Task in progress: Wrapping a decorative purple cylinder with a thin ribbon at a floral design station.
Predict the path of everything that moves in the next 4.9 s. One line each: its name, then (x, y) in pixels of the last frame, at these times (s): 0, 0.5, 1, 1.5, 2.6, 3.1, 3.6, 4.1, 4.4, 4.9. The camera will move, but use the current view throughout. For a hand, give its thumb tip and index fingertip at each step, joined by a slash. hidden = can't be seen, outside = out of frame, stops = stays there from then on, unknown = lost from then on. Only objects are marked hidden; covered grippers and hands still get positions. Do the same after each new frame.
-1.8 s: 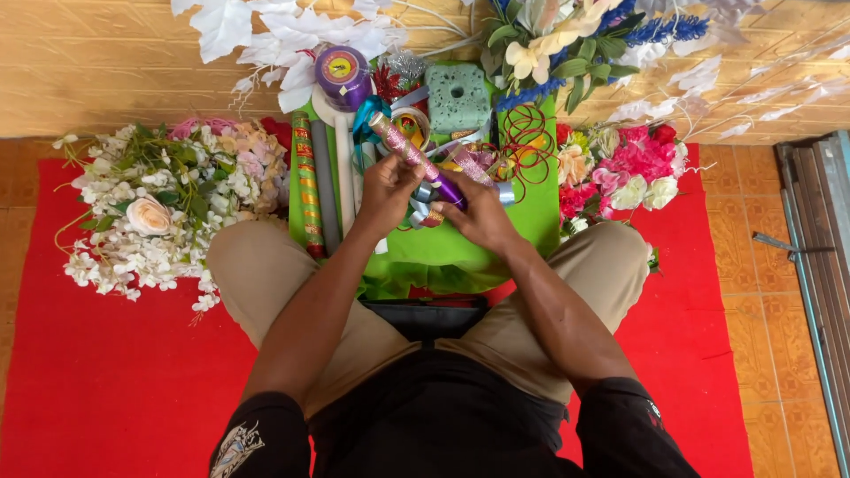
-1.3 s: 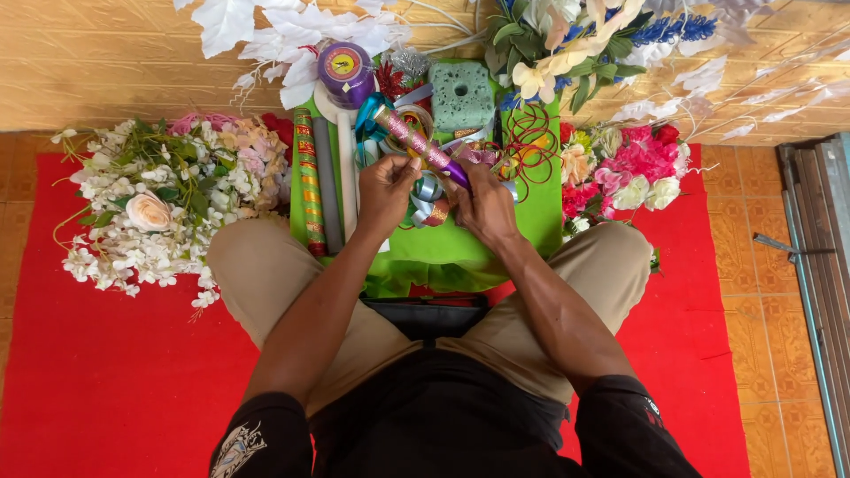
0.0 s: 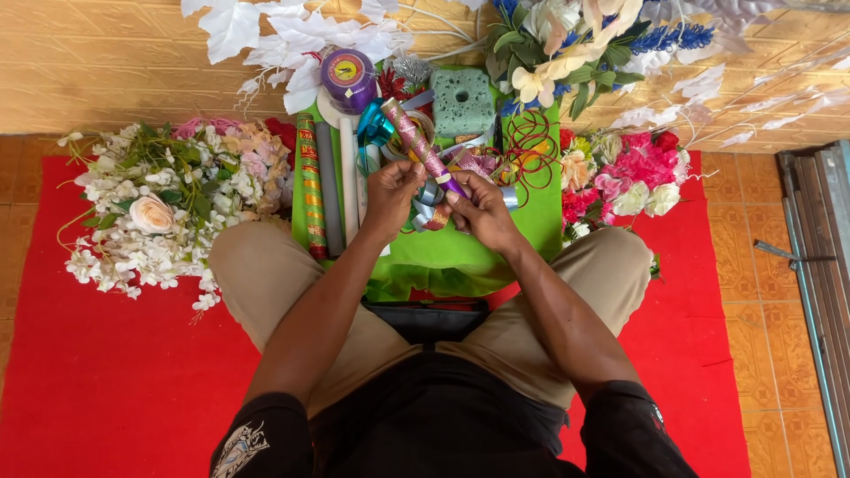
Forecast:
left hand: (422, 165)/(424, 169) (420, 169)/(423, 163) (419, 166)/(424, 166) (422, 166)/(423, 164) (425, 166)/(429, 167) (430, 171)/(435, 167) (431, 171)/(434, 167) (431, 168)/(434, 170) (432, 170)/(436, 171) (435, 178)/(440, 179)
right hand: (451, 195)/(443, 181) (452, 196)/(440, 182) (453, 194)/(440, 183) (449, 198)/(439, 182) (457, 190)/(444, 181) (459, 191)/(435, 187) (452, 193)/(439, 186) (449, 196)/(440, 183) (454, 191)/(438, 187) (463, 190)/(440, 200)

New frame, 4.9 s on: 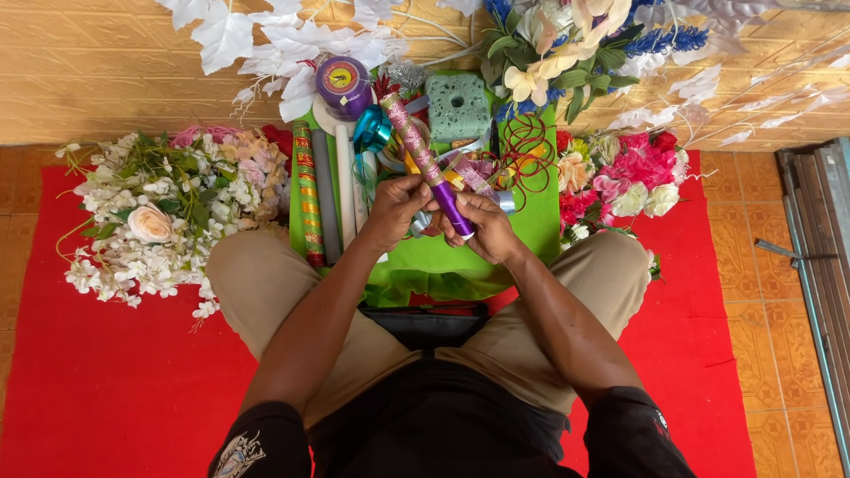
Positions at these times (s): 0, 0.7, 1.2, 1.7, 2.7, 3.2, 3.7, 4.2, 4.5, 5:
purple and pink decorated cylinder: (428, 166) (426, 154) (429, 146) (431, 158) (410, 148) (414, 150) (416, 150) (417, 152) (423, 145) (418, 144)
left hand: (431, 186)/(436, 187) (431, 182)/(436, 186) (439, 182)/(441, 191) (447, 188)/(449, 193) (426, 175)/(423, 170) (428, 177)/(424, 170) (431, 184)/(427, 187) stops
right hand: (459, 197)/(436, 207) (454, 194)/(440, 190) (457, 190)/(442, 185) (459, 194)/(443, 175) (447, 199)/(438, 185) (448, 199)/(436, 186) (449, 199)/(442, 184) (447, 195)/(443, 182) (451, 194)/(443, 184) (453, 197)/(437, 187)

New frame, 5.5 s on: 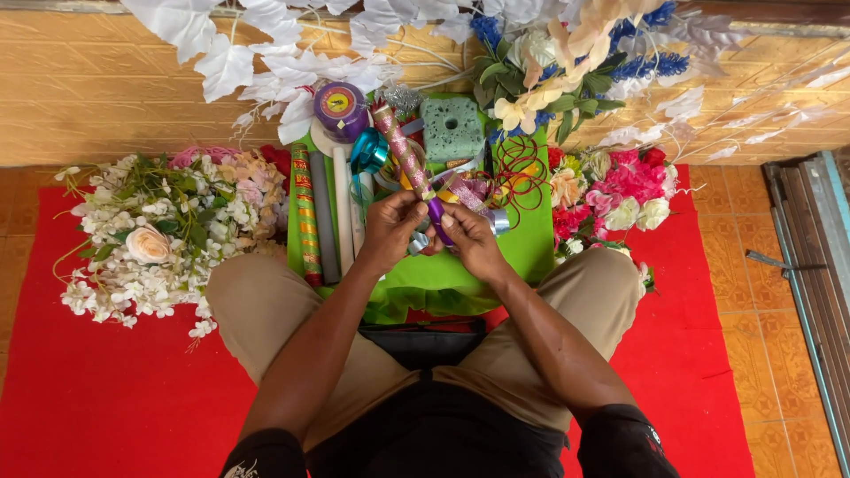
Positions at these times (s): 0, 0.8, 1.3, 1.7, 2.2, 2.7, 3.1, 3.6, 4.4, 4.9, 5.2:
purple and pink decorated cylinder: (416, 174) (416, 156) (412, 159) (403, 178) (381, 178) (291, 101) (236, 72) (389, 111) (403, 163) (393, 185) (392, 181)
thin gold ribbon: (426, 197) (430, 188) (426, 191) (423, 195) (410, 195) (367, 144) (393, 156) (428, 173) (439, 176) (433, 198) (433, 197)
left hand: (429, 202)/(432, 199) (433, 200)/(434, 206) (431, 202)/(431, 189) (432, 202)/(423, 182) (405, 183)/(405, 179) (319, 96)/(324, 127) (331, 58)/(321, 52) (430, 134)/(425, 141) (429, 167)/(432, 172) (423, 195)/(420, 203) (421, 204)/(411, 204)
right hand: (444, 218)/(429, 204) (446, 213)/(438, 192) (440, 217)/(438, 192) (444, 213)/(440, 201) (428, 216)/(427, 189) (456, 184)/(449, 185) (493, 179)/(491, 162) (440, 179)/(439, 153) (442, 195)/(448, 195) (455, 199)/(454, 203) (467, 199)/(463, 190)

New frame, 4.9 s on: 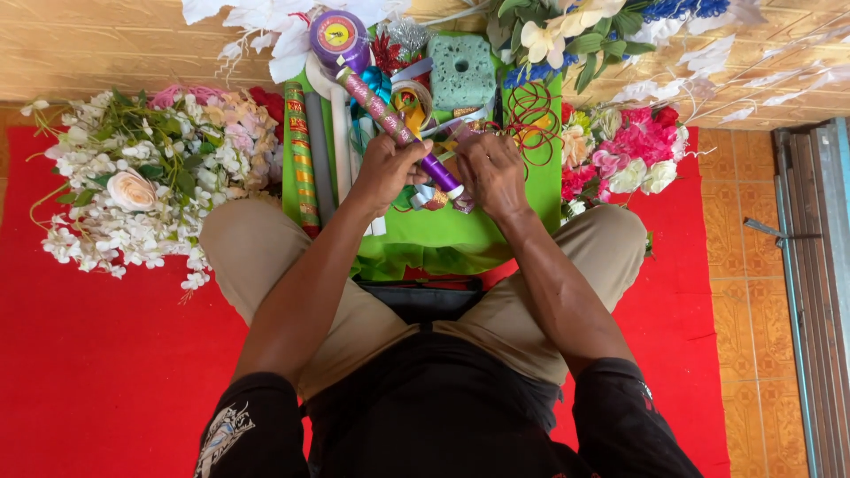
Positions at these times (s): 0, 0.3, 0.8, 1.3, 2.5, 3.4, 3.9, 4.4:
purple and pink decorated cylinder: (400, 131) (398, 127) (410, 131) (391, 125) (404, 137) (406, 133) (453, 97) (458, 90)
left hand: (431, 144)/(428, 153) (428, 154)/(417, 154) (430, 166)/(420, 159) (428, 139)/(415, 139) (443, 154)/(437, 135) (445, 159)/(433, 149) (452, 166)/(442, 149) (454, 160)/(450, 163)
right hand: (463, 151)/(462, 155) (477, 151)/(474, 141) (451, 168)/(442, 162) (445, 168)/(442, 171) (455, 167)/(454, 148) (445, 170)/(446, 151) (454, 161)/(458, 141) (458, 158)/(456, 141)

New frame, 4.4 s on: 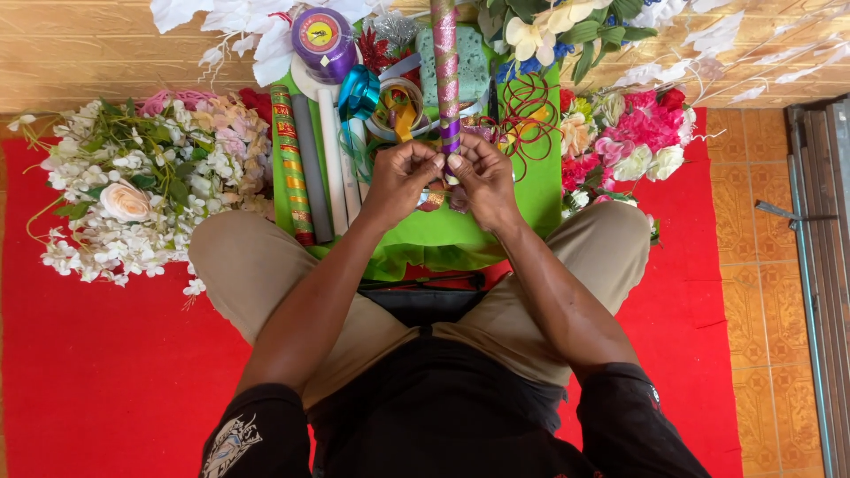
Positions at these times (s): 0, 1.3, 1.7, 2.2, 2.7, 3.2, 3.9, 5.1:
purple and pink decorated cylinder: (448, 86) (377, 100) (373, 116) (387, 120) (384, 111) (335, 109) (339, 124) (355, 117)
thin gold ribbon: (446, 154) (437, 149) (439, 151) (447, 159) (439, 160) (427, 154) (423, 143) (424, 162)
left hand: (446, 160)/(442, 164) (423, 138)/(412, 124) (424, 140)/(411, 122) (427, 142)/(420, 134) (428, 156)/(410, 145) (404, 126)/(385, 107) (411, 131)/(394, 114) (409, 133)/(403, 136)
right hand: (450, 158)/(448, 139) (447, 164)/(439, 132) (434, 173)/(437, 172) (449, 157)/(449, 164) (452, 152)/(456, 156) (450, 178)/(451, 173) (423, 169)/(416, 158) (439, 159)/(432, 162)

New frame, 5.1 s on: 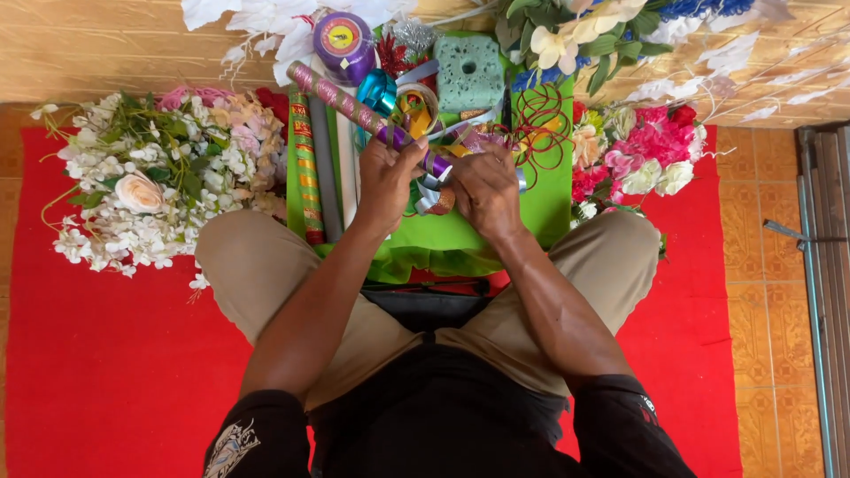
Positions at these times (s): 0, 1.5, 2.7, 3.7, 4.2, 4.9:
purple and pink decorated cylinder: (371, 121) (354, 124) (363, 130) (372, 149) (369, 146) (383, 98)
thin gold ribbon: (437, 167) (438, 151) (450, 157) (456, 164) (445, 169) (449, 158)
left hand: (423, 139)/(416, 141) (424, 135)/(410, 123) (431, 143)/(415, 129) (431, 144)/(425, 137) (417, 131)/(426, 157) (443, 155)/(431, 129)
right hand: (452, 165)/(444, 168) (432, 176)/(428, 178) (452, 173)/(445, 173) (455, 168)/(455, 174) (444, 173)/(455, 164) (456, 165)/(455, 155)

